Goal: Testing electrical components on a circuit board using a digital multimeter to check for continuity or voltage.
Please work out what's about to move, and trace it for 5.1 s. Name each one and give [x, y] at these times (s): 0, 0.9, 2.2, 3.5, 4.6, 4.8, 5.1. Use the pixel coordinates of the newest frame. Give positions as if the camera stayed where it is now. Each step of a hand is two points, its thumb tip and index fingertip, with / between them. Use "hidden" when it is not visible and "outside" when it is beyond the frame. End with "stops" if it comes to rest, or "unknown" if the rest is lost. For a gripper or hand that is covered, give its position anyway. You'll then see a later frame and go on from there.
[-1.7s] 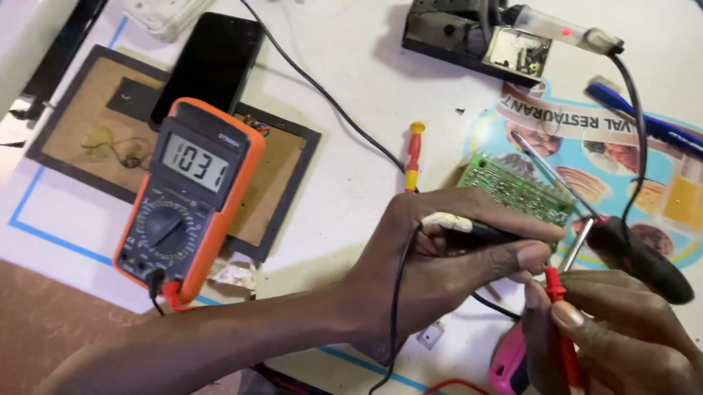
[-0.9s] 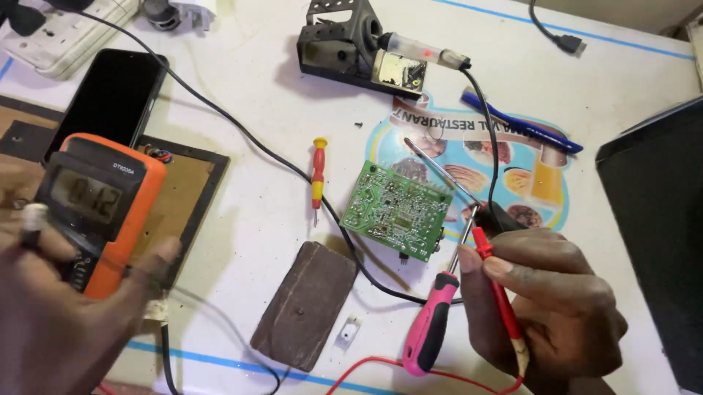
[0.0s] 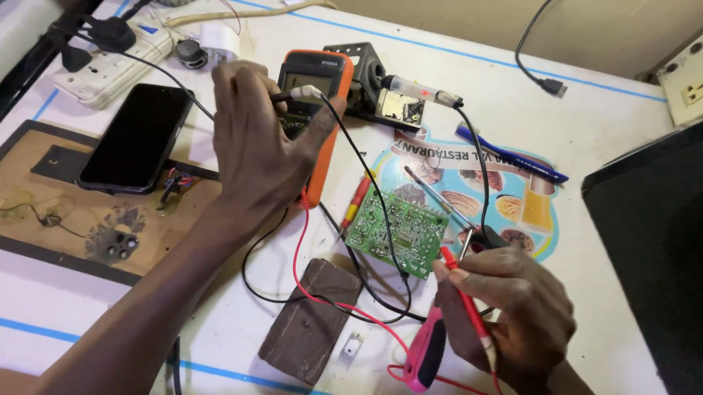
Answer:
orange digital multimeter: [308, 126] [306, 189] stops
red test probe: [469, 307] [481, 273] [455, 378] [483, 234] [455, 245] stops
black test probe: [291, 95] [298, 134] hidden [379, 229] [382, 219] stops
green circuit board: [397, 230] [397, 230] [397, 230] [392, 198] [400, 205] stops
left hand: [330, 107]/[275, 102] [345, 185]/[276, 139] [358, 295]/[401, 277] [374, 239]/[372, 252] [378, 232]/[378, 236] stops
right hand: [433, 265]/[457, 277] [456, 242]/[474, 248] [471, 388]/[451, 371] [462, 232]/[457, 209] [425, 240]/[428, 226] stops

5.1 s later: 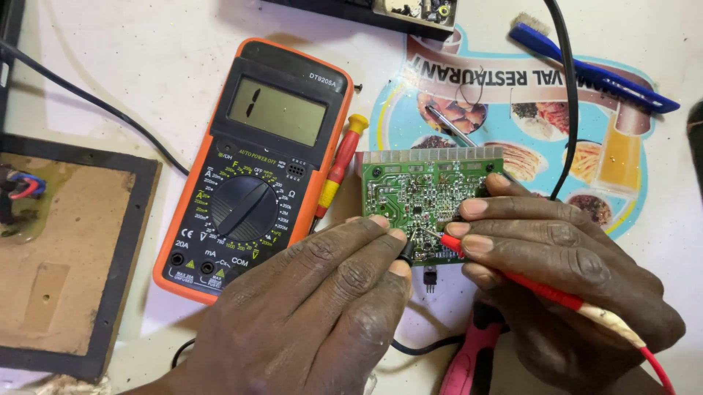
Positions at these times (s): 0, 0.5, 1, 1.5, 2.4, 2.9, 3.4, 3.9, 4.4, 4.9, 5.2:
red test probe: [538, 287] [568, 311] [564, 331] [522, 298] [520, 292] [515, 291] [517, 296] [526, 299] [523, 301] [523, 306] [523, 307]
black test probe: [406, 252] [408, 273] [409, 263] [401, 256] [401, 253] [402, 252] [403, 255] [404, 258] hidden hidden hidden
green circuit board: [432, 206] [438, 204] [438, 204] [425, 205] [425, 203] [426, 202] [425, 220] [430, 215] [432, 216] [432, 227] [432, 230]
left hand: [400, 297]/[398, 284] [412, 305]/[403, 294] [404, 277]/[408, 262] [402, 302]/[401, 287] [402, 301]/[396, 285] [406, 297]/[394, 288] [389, 313]/[399, 291] [390, 305]/[395, 288] [394, 313]/[402, 289] [393, 312]/[403, 289] [389, 317]/[403, 293]
right hand: [476, 268]/[478, 245] [502, 270]/[501, 236] [512, 305]/[495, 253] [458, 266]/[459, 249] [463, 264]/[463, 244] [454, 266]/[456, 247] [460, 270]/[461, 257] [473, 261]/[469, 253] [466, 266]/[465, 254] [464, 275]/[459, 261] [464, 270]/[460, 260]

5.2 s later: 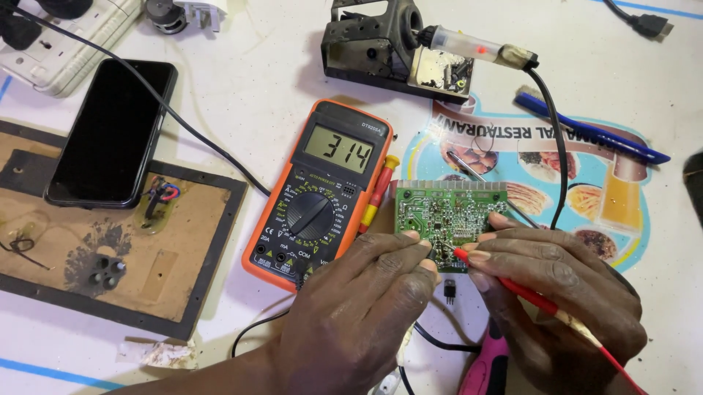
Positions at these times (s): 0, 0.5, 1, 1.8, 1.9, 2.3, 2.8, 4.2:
red test probe: [520, 291] [522, 290] [525, 294] [529, 297] [528, 297] [527, 295] [529, 295] [536, 290]
black test probe: hidden [404, 336] [406, 335] [408, 308] [409, 308] [410, 307] [415, 312] [409, 299]
left hand: [420, 281]/[430, 274] [416, 287]/[434, 274] [404, 287]/[435, 271] [423, 291]/[431, 279] [427, 290]/[430, 280] [428, 291]/[432, 280] [417, 302]/[436, 282] [436, 287]/[433, 280]
right hand: [475, 263]/[473, 257] [477, 266]/[475, 259] [477, 265]/[476, 259] [482, 269]/[479, 263] [482, 270]/[479, 263] [483, 270]/[477, 262] [481, 271]/[479, 262] [490, 268]/[491, 261]

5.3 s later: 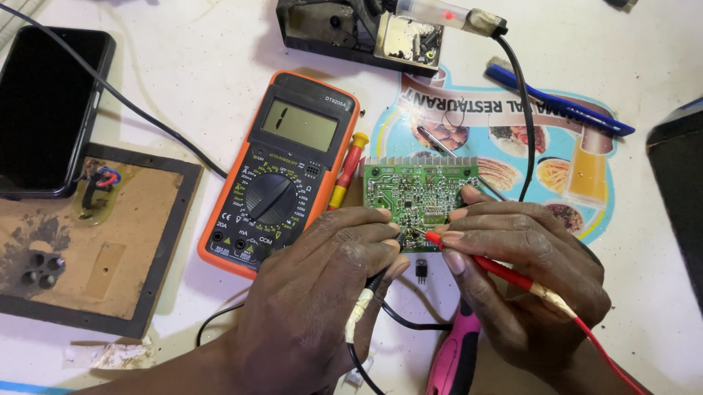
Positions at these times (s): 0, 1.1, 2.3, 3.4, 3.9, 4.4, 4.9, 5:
red test probe: [498, 269] [496, 268] [504, 239] stops
right hand: [450, 247]/[452, 238] [450, 245]/[449, 239] [460, 227]/[452, 225] [457, 227]/[451, 227] [458, 226]/[448, 228] [461, 230]/[448, 229] [465, 227]/[453, 227] [468, 226]/[456, 226]

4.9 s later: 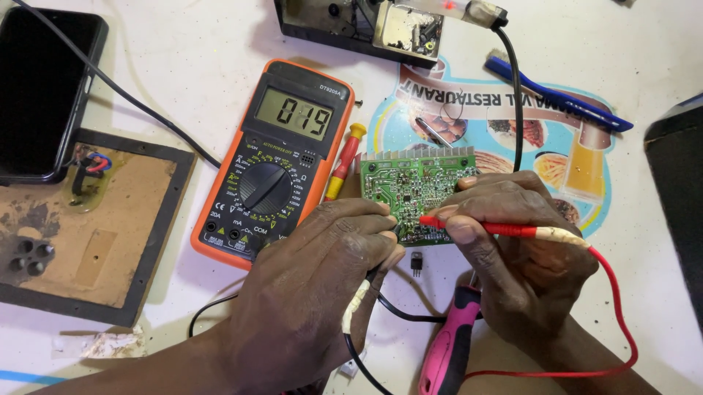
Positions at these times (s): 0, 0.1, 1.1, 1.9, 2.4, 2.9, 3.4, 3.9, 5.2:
red test probe: [502, 229] [502, 228] [498, 230] [502, 234] [500, 235] [499, 236] [496, 243] [494, 245] [480, 275]
black test probe: [371, 274] [371, 274] [372, 278] [361, 243] stops
left hand: [392, 260]/[396, 250] [394, 260]/[395, 250] [388, 262]/[394, 252] [392, 247]/[392, 229] [393, 248]/[395, 233] [393, 246]/[392, 231] [389, 250]/[393, 232] [390, 248]/[392, 231] [391, 245]/[387, 230]
right hand: [460, 218]/[447, 218] [463, 217]/[451, 217] [453, 217]/[446, 219] [459, 222]/[446, 218] [454, 225]/[445, 222] [450, 223]/[443, 221] [448, 229]/[441, 228] [446, 230]/[440, 231] [418, 244]/[440, 258]

